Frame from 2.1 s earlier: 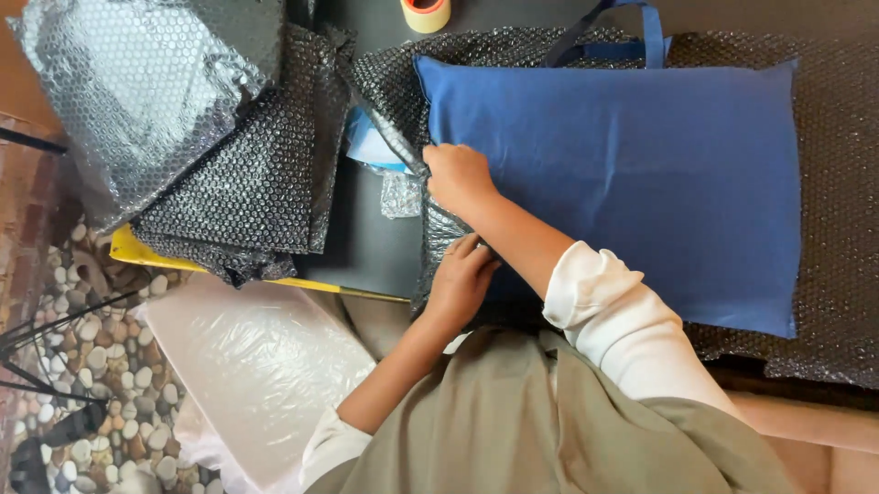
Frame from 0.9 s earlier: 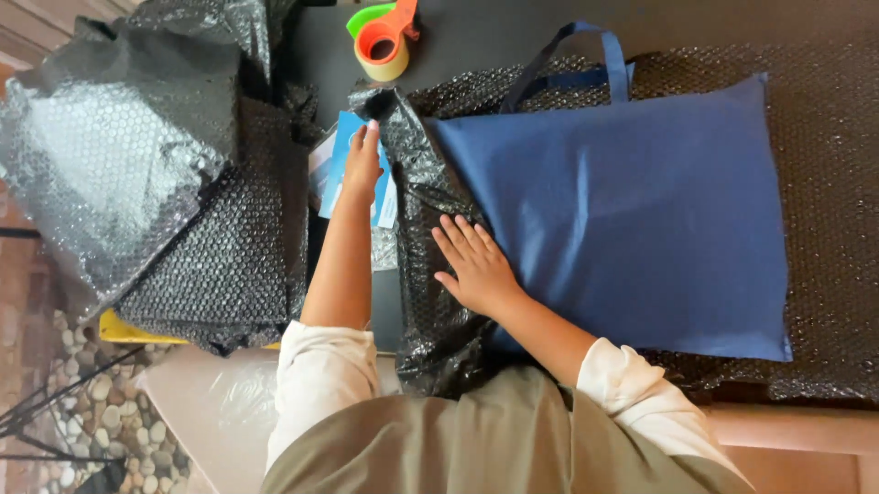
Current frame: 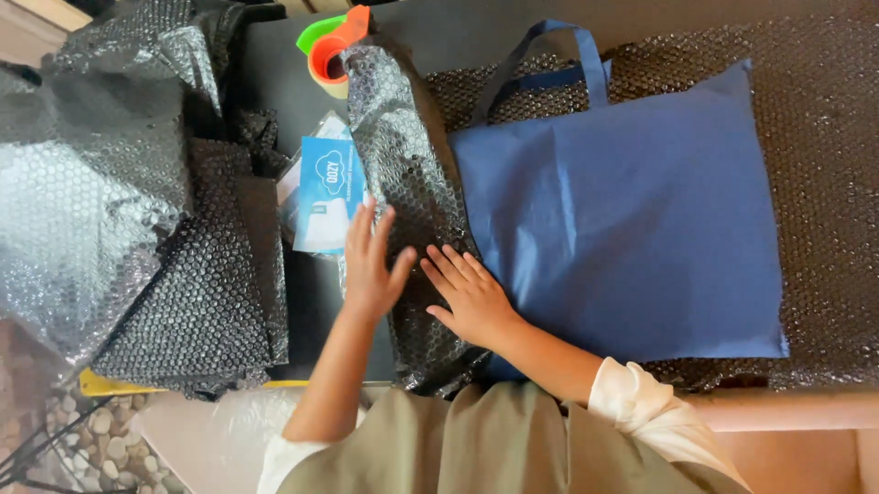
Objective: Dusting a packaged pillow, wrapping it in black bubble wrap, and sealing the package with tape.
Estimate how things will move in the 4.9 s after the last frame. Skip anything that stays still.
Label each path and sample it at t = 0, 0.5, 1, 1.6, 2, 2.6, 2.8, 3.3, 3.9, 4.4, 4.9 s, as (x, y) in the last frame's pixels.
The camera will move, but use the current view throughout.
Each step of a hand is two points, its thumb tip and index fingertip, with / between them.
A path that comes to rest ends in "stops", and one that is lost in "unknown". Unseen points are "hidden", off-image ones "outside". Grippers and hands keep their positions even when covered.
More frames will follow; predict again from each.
black bubble wrap sheet: (412, 213) (422, 230) outside outside outside (608, 261) (587, 270) (580, 277) (569, 267) (574, 246) (583, 232)
left hand: (410, 241)/(386, 202) (488, 356)/(471, 295) (535, 359)/(495, 303) (544, 353)/(499, 302) (521, 350)/(485, 301) (502, 311)/(476, 288) (493, 290)/(473, 282) (476, 283)/(463, 285) (463, 297)/(460, 290) (465, 292)/(447, 252) (460, 303)/(454, 271)
right hand: (430, 307)/(423, 260) (553, 332)/(552, 275) (851, 266)/(875, 242) outside outside (492, 365)/(491, 349) (488, 372)/(485, 362) (544, 405)/(553, 353) (497, 389)/(495, 375) (464, 248)/(471, 241) (444, 246)/(451, 241)

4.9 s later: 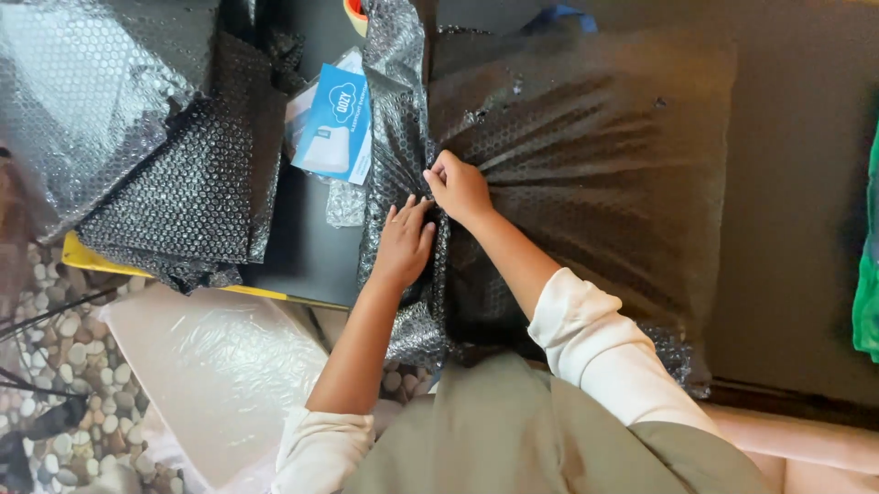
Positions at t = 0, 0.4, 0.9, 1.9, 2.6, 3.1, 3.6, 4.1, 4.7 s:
orange and green tape dispenser: (356, 14) (356, 14) (356, 14) (356, 14) (356, 14) (356, 14) outside (323, 173) (388, 252)
left hand: (431, 231)/(432, 200) (456, 232)/(435, 206) (457, 231)/(437, 204) (428, 224)/(424, 213) (423, 231)/(415, 209) (344, 41)/(336, 18) (350, 31)/(345, 19) (328, 223)/(311, 180) (396, 297)/(383, 272)
right hand: (428, 175)/(436, 173) (444, 112)/(428, 106) (467, 98)/(473, 92) (424, 189)/(420, 115) (430, 226)/(427, 177) (425, 219)/(427, 168) (424, 213)/(413, 175) (427, 216)/(416, 177) (474, 214)/(471, 188)

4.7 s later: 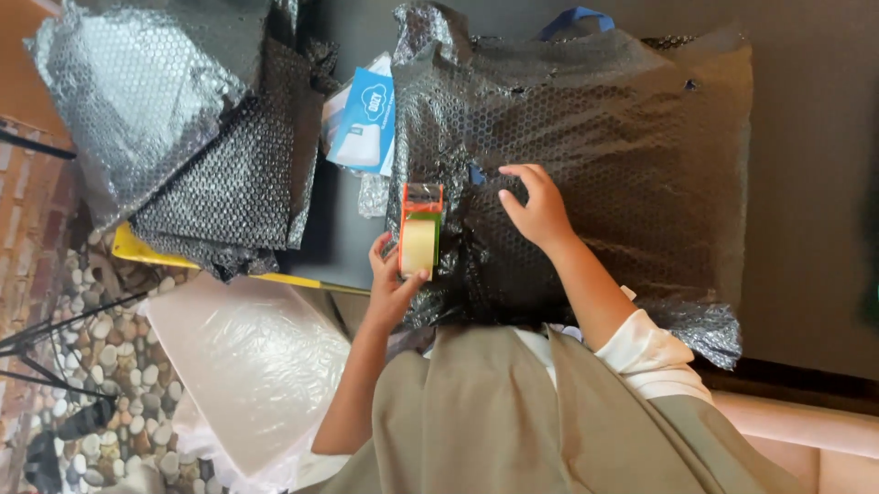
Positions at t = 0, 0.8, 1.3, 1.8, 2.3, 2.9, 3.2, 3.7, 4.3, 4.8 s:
orange and green tape dispenser: (420, 233) (424, 263) (419, 280) (422, 282) (431, 274) (447, 281) (443, 282) (443, 284) (400, 306) (385, 310)
strip of clear tape: hidden hidden hidden hidden hidden hidden hidden hidden (507, 232) (472, 231)
left hand: (429, 272)/(416, 251) (439, 315)/(429, 288) (435, 325)/(429, 304) (432, 328)/(425, 310) (438, 323)/(432, 303) (447, 320)/(438, 307) (444, 318)/(439, 305) (438, 313)/(433, 314) (371, 349)/(371, 330) (355, 346)/(377, 335)
right hand: (502, 196)/(499, 171) (449, 242)/(454, 202) (436, 240)/(433, 223) (452, 244)/(454, 242) (456, 236)/(465, 241) (473, 255)/(482, 253) (469, 265)/(477, 262) (465, 269)/(479, 265) (538, 196)/(569, 194) (499, 190)/(523, 187)

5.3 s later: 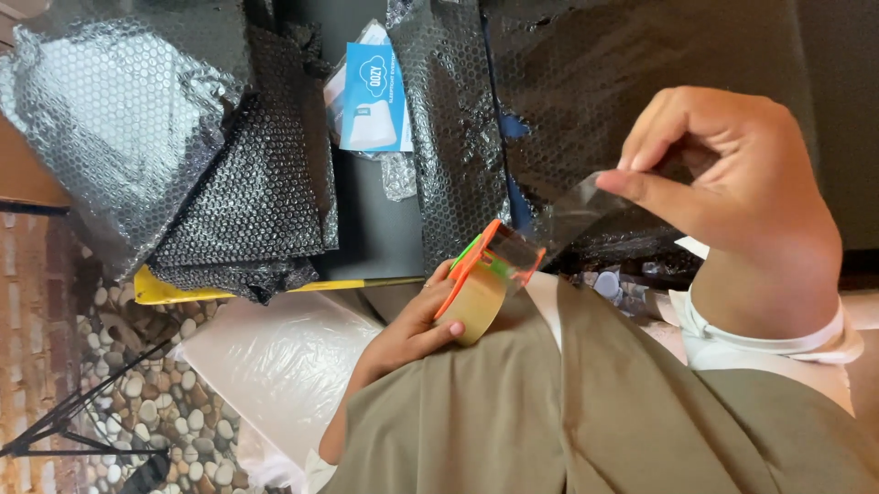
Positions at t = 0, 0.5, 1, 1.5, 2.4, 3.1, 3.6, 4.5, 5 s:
black bubble wrap sheet: (597, 117) (597, 117) (597, 117) (597, 117) (602, 109) (602, 111) (598, 109) (594, 130) (597, 136)
orange and green tape dispenser: (486, 281) (484, 280) (481, 287) (444, 290) (379, 228) stops
strip of clear tape: (577, 209) (581, 190) (554, 187) (516, 234) (609, 134) (588, 130) (590, 134) (575, 214) (625, 198)
left hand: (460, 325)/(478, 308) (460, 323)/(469, 312) (455, 337)/(470, 316) (428, 349)/(446, 321) (464, 212)/(450, 169) (517, 204)/(516, 180) (518, 174)/(507, 171) (503, 173)/(503, 178) (503, 183)/(510, 173)
right hand: (601, 181)/(655, 176) (594, 154)/(649, 144) (557, 155)/(594, 146) (526, 225)/(543, 224) (617, 141)/(569, 145) (614, 129)/(571, 138) (616, 125)/(581, 137) (564, 202)/(558, 211) (614, 207)/(588, 213)

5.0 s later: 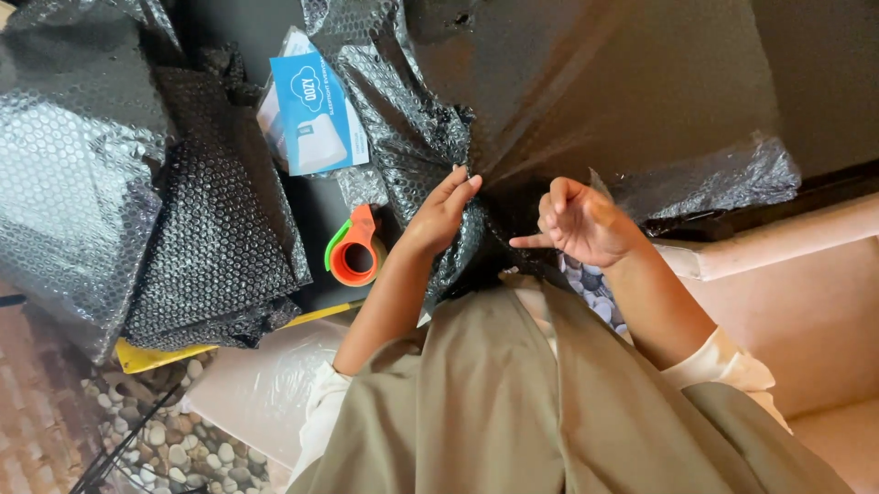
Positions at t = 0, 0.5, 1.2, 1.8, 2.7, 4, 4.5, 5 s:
black bubble wrap sheet: (556, 110) (555, 108) (552, 107) (535, 88) (523, 80) (522, 76) (522, 82) (529, 86)
strip of clear tape: (593, 189) (506, 248) (500, 150) (454, 125) (445, 129) (432, 129) (422, 129) (423, 143)
left hand: (466, 187)/(473, 173) (465, 180)/(469, 173) (452, 178)/(449, 193) (453, 180)/(450, 192) (446, 160)/(421, 133) (452, 196)/(420, 94) (449, 179)/(406, 88) (418, 147)/(414, 107)
right hand: (584, 204)/(558, 210) (499, 250)/(512, 241) (498, 149)/(508, 152) (457, 129)/(473, 119) (447, 129)/(441, 120) (427, 133)/(425, 123) (423, 137)/(418, 109) (429, 162)/(419, 134)

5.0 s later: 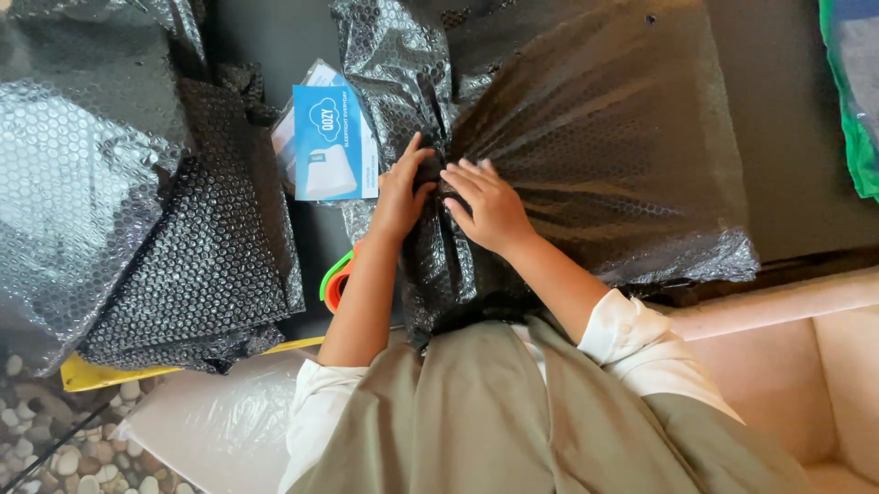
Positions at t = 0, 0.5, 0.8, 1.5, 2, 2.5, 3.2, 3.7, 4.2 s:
black bubble wrap sheet: (549, 151) (565, 147) (562, 149) (545, 140) (577, 141) (585, 121) (602, 107) (597, 124) (597, 124)
orange and green tape dispenser: (336, 281) (336, 281) (336, 281) (336, 281) (336, 281) (336, 281) (336, 281) (336, 281) (366, 277)
strip of clear tape: (439, 185) (459, 179) (507, 99) stops
left hand: (430, 188)/(433, 150) (448, 179)/(442, 153) (482, 83)/(459, 84) (425, 89)/(434, 69) (412, 201)/(375, 195) (429, 175)/(391, 167) (474, 256)/(461, 207) (395, 306)/(348, 264) (392, 296)/(333, 271)
right hand: (445, 204)/(438, 178) (471, 185)/(470, 149) (571, 182)/(563, 164) (703, 205)/(695, 191) (754, 159)/(759, 140) (738, 122)/(738, 116) (703, 161)/(737, 113) (532, 261)/(516, 216) (521, 287)/(511, 249)

